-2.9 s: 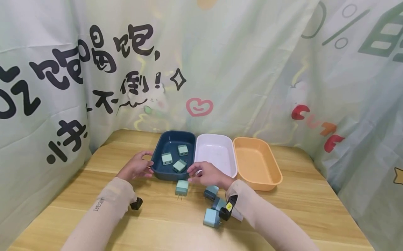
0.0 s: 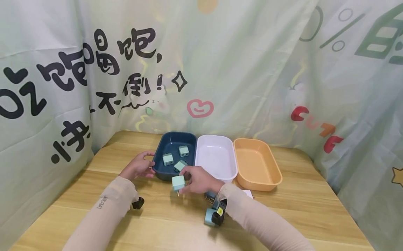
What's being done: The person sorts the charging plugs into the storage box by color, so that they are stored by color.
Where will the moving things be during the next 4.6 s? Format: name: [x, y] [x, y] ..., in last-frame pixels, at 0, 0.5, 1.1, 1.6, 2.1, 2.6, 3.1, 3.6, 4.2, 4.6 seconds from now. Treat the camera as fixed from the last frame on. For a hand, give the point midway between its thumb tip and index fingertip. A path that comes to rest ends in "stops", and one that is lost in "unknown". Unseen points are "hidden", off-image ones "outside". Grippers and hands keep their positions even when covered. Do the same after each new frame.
green charging plug: [178, 183] [178, 174] [177, 168] [177, 161] [177, 157] [177, 154] [177, 152] [177, 152] [179, 157] [179, 157]
right hand: [183, 187] [182, 177] [180, 170] [180, 163] [180, 159] [180, 155] [180, 153] [181, 153] [185, 150] [194, 153]

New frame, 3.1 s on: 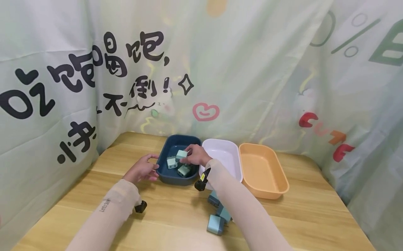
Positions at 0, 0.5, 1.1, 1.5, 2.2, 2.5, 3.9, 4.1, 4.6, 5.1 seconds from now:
right hand: [185, 157] [186, 156] [190, 154] [199, 157] [225, 178] [231, 191] [229, 212] [228, 212] [224, 214] [224, 214]

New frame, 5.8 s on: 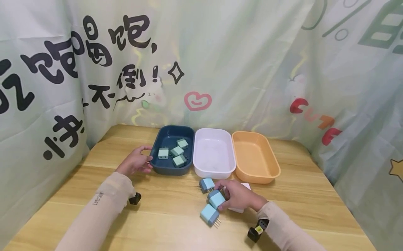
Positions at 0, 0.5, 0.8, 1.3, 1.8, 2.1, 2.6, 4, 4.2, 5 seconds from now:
two-tone blue charging plug: [217, 199] [216, 194] [215, 190] [214, 181] [214, 170] [213, 165] [213, 160] [211, 168] stops
right hand: [220, 201] [219, 195] [218, 192] [217, 183] [218, 172] [216, 167] [217, 162] [216, 148] [216, 150] [220, 161]

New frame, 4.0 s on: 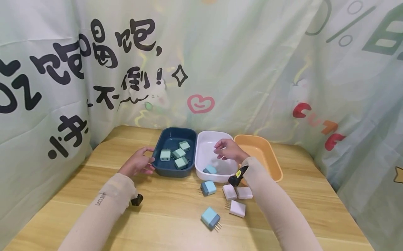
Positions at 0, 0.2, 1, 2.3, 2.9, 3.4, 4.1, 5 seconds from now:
two-tone blue charging plug: [211, 218] [211, 218] [211, 218] [211, 218] [210, 216] [211, 207] [213, 195] [214, 177]
right hand: [218, 151] [218, 153] [222, 164] [217, 217] [216, 218] [217, 209] [219, 198] [220, 180]

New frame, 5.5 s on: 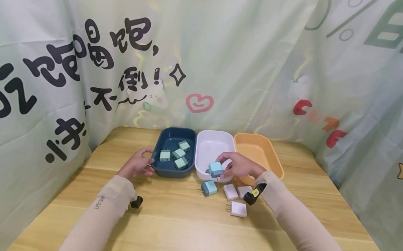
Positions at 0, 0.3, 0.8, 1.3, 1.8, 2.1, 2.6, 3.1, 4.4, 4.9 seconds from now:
two-tone blue charging plug: [216, 169] [215, 166] [215, 162] [216, 159] [214, 156] [214, 155] [213, 153] [212, 152] [209, 156] [209, 156]
right hand: [222, 171] [222, 168] [221, 164] [221, 160] [220, 157] [220, 155] [219, 154] [218, 153] [221, 161] [218, 185]

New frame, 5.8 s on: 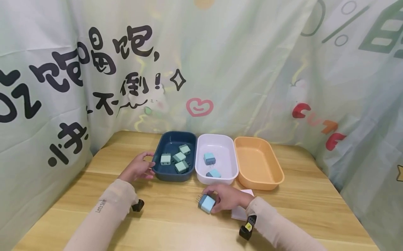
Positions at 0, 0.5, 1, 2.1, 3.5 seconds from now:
two-tone blue charging plug: [207, 204] [207, 203] [207, 197] [211, 173] [217, 158]
right hand: [210, 206] [211, 204] [211, 198] [215, 175] [221, 158]

